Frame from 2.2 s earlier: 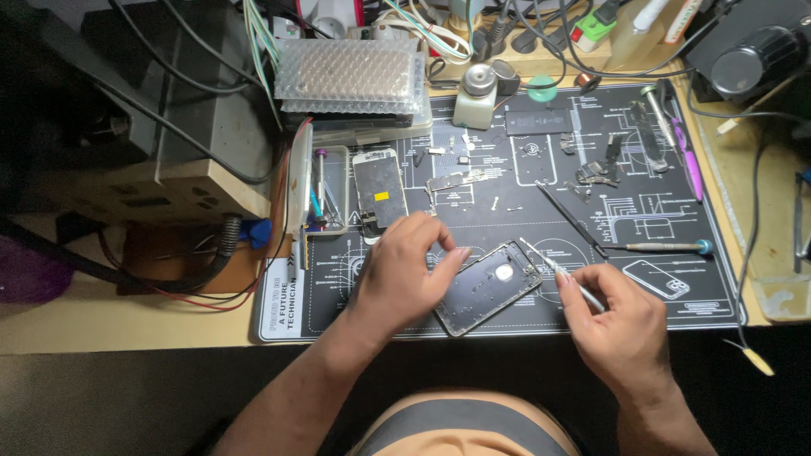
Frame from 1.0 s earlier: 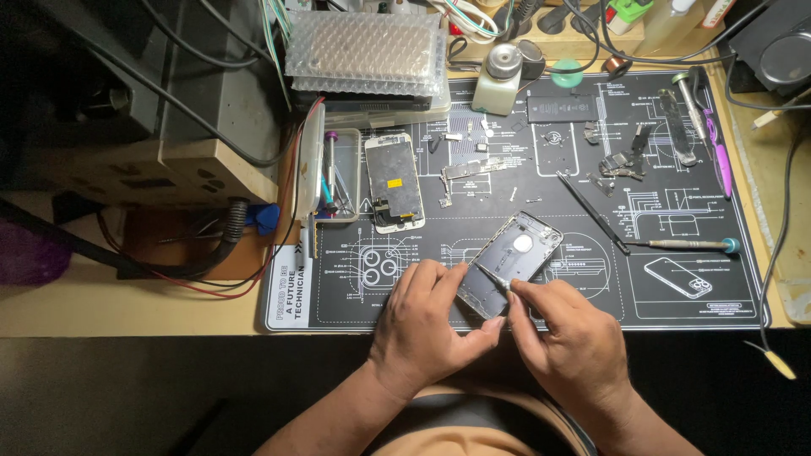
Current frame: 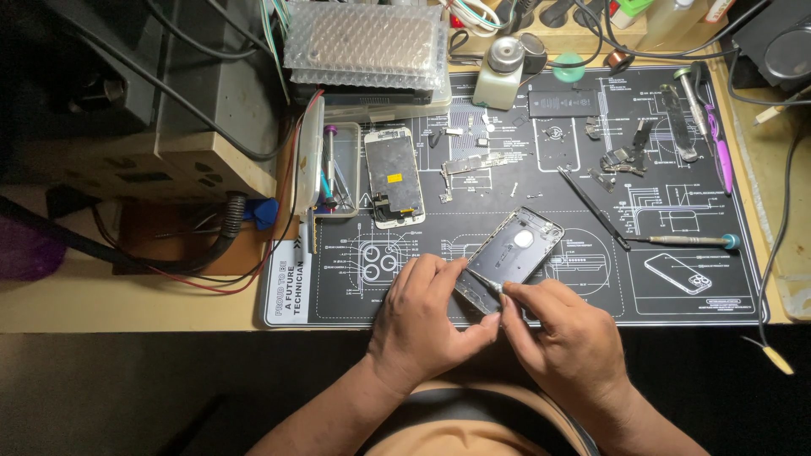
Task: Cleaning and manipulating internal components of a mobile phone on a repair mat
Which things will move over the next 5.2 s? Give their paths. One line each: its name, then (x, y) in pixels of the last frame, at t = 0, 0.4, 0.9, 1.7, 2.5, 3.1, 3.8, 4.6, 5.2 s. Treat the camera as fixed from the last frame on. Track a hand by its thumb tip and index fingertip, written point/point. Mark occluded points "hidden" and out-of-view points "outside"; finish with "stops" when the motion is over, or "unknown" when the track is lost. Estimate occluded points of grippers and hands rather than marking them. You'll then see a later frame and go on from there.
grey phone back housing: (509, 260) (509, 260) (508, 261) (509, 260) (509, 261) (510, 262) (510, 287) stops
slim silver precision screwdriver: (499, 290) (499, 290) (499, 292) (501, 292) (507, 297) (504, 293) (570, 246) (549, 245) (592, 230)
left hand: (493, 316)/(465, 264) (490, 317)/(467, 263) (491, 316)/(468, 264) (492, 317)/(468, 264) (491, 317)/(468, 261) (494, 317)/(468, 262) (476, 335)/(471, 275) (488, 239)/(508, 218) (464, 237)/(479, 221)
right hand: (508, 302)/(506, 288) (503, 305)/(503, 289) (504, 305)/(527, 320) (511, 304)/(533, 329) (504, 310)/(530, 314) (513, 304)/(527, 319) (575, 250)/(588, 277) (548, 243)/(557, 252) (594, 232)/(603, 247)

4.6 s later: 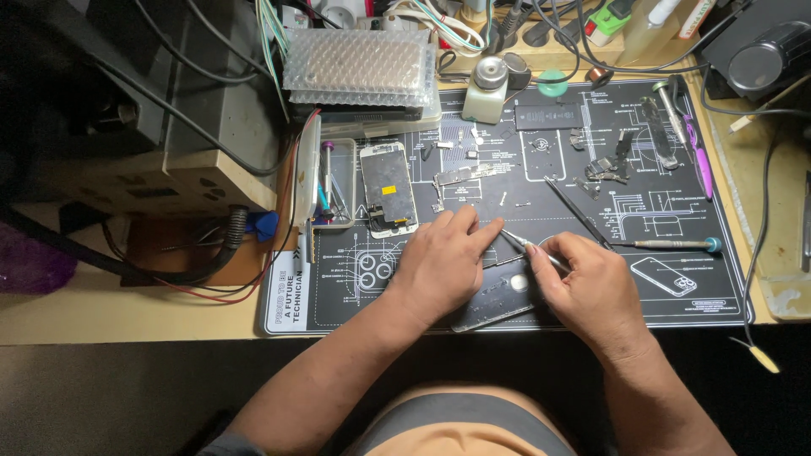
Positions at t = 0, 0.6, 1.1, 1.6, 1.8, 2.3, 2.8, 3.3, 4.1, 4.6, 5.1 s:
grey phone back housing: (498, 295) (498, 295) (500, 290) (508, 273) (508, 273) (506, 275) (510, 264) (506, 274) (506, 263) (470, 256) (444, 268)
slim silver precision screwdriver: (535, 251) (575, 236) (574, 237) (573, 238) (573, 237) (566, 239) (582, 235) (579, 240) (575, 231) (590, 237) (590, 237)
purple and grey toothbrush: (694, 142) (694, 142) (694, 142) (694, 142) (694, 142) (694, 142) (694, 142) (694, 142) (694, 142) (693, 132) (717, 179)
left hand: (477, 247)/(496, 226) (454, 244)/(468, 229) (473, 329)/(473, 259) (487, 307)/(483, 229) (487, 310)/(483, 232) (488, 312)/(480, 226) (482, 293)/(447, 198) (485, 318)/(462, 204) (466, 275)/(471, 224) (440, 252)/(435, 186) (421, 229)/(424, 210)
right hand: (534, 249)/(543, 258) (577, 238)/(587, 252) (574, 243)/(585, 250) (572, 245)/(582, 239) (570, 247)/(580, 239) (568, 247)/(572, 240) (584, 243)/(588, 239) (579, 247)/(587, 240) (570, 252)/(564, 233) (708, 164)/(711, 147) (724, 197)/(731, 183)

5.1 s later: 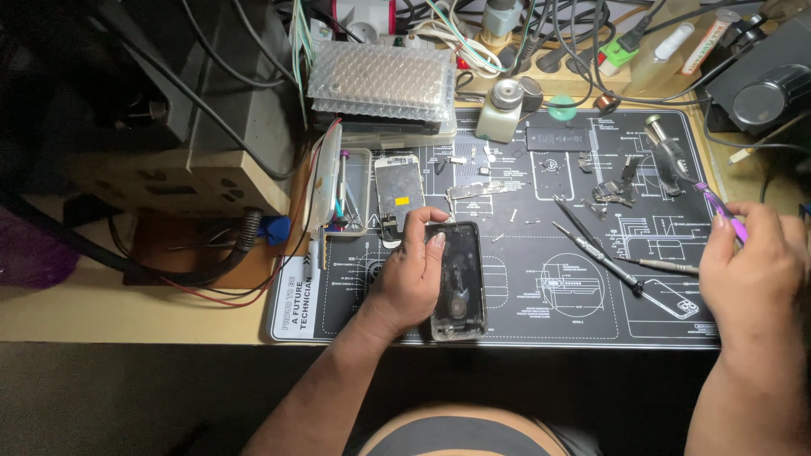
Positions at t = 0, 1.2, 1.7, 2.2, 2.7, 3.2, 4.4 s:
purple and grey toothbrush: (718, 206) (513, 319) (513, 269) (507, 293) (521, 332) (516, 327) (531, 322)
left hand: (437, 241)/(440, 222) (434, 228)/(500, 272) (429, 223)/(484, 225) (427, 223)/(484, 244) (423, 221)/(482, 241) (424, 224)/(481, 241) (412, 226)/(470, 229)
right hand: (725, 224)/(732, 211) (539, 325)/(505, 314) (549, 284)/(514, 263) (536, 303)/(508, 287) (554, 344)/(522, 324) (549, 338)/(522, 323) (568, 334)/(532, 313)

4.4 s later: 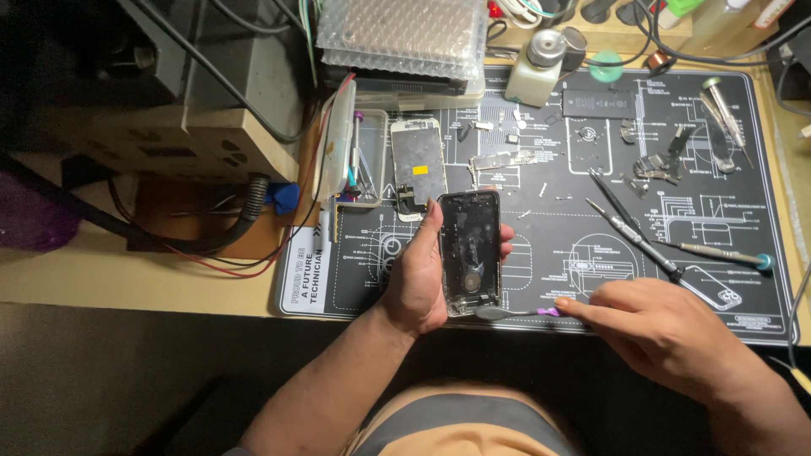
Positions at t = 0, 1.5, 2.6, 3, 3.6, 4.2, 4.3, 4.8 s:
grey phone back housing: (470, 253) (427, 261) (449, 256) (449, 253) (488, 268) (494, 277) stops
purple and grey toothbrush: (558, 312) (546, 314) (585, 309) (571, 286) (585, 272) (580, 264) (570, 251) (577, 250)
left hand: (433, 202)/(496, 207) (351, 267)/(426, 214) (374, 238)/(448, 201) (377, 234)/(452, 200) (437, 203)/(524, 227) (461, 204)/(539, 237) stops
right hand: (596, 325)/(559, 301) (573, 326)/(551, 307) (607, 315)/(587, 303) (601, 297)/(573, 282) (611, 276)/(591, 264) (605, 267)/(583, 260) (597, 257)/(570, 249) (598, 250)/(579, 249)

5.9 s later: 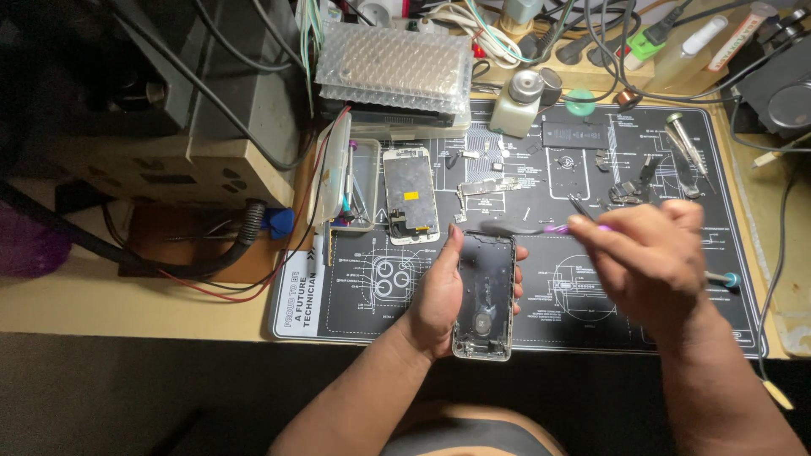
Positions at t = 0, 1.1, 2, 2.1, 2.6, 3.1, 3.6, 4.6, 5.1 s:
grey phone back housing: (484, 296) (488, 303) (500, 314) (505, 317) (502, 318) (503, 316) (497, 314) (476, 312) (501, 307)
purple and grey toothbrush: (566, 229) (620, 243) (629, 304) (609, 294) (608, 278) (574, 313) (635, 268) (615, 254) (580, 303)
left hand: (454, 225)/(527, 256) (465, 232)/(531, 268) (503, 257)/(537, 286) (519, 257)/(523, 303) (522, 257)/(525, 301) (515, 253)/(541, 296) (504, 249)/(537, 291) (462, 241)/(523, 282) (498, 247)/(540, 270)
right hand: (575, 232)/(569, 226) (639, 254)/(626, 243) (659, 317)/(627, 301) (630, 302)/(608, 286) (637, 290)/(609, 274) (604, 310)/(575, 307) (662, 275)/(642, 260) (629, 264)/(619, 249) (609, 308)/(583, 300)

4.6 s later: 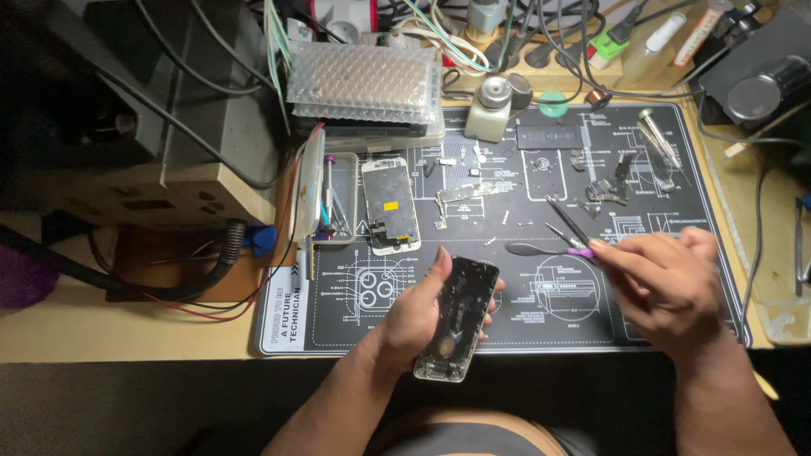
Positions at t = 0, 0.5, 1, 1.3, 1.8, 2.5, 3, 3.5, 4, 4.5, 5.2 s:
grey phone back housing: (457, 318) (479, 313) (486, 311) (485, 306) (467, 293) (472, 307) (472, 306) (466, 310) (468, 313) (472, 324) (475, 311)
purple and grey toothbrush: (589, 253) (558, 304) (570, 331) (580, 321) (560, 347) (605, 270) (551, 336) (581, 298) (601, 265) (611, 259) (554, 293)
left hand: (440, 249)/(503, 286) (471, 254)/(518, 273) (482, 249)/(528, 280) (474, 240)/(529, 271) (438, 223)/(509, 249) (456, 232)/(519, 273) (454, 231)/(518, 271) (447, 235)/(509, 275) (454, 240)/(512, 277) (468, 255)/(518, 294) (474, 235)/(526, 284)
right hand: (603, 263)/(592, 249) (587, 307)/(561, 300) (598, 336)/(568, 326) (608, 327)/(580, 312) (585, 352)/(554, 342) (637, 282)/(610, 271) (578, 335)/(552, 333) (597, 297)/(579, 290) (623, 267)/(604, 262) (636, 269)/(618, 258) (571, 296)/(553, 289)

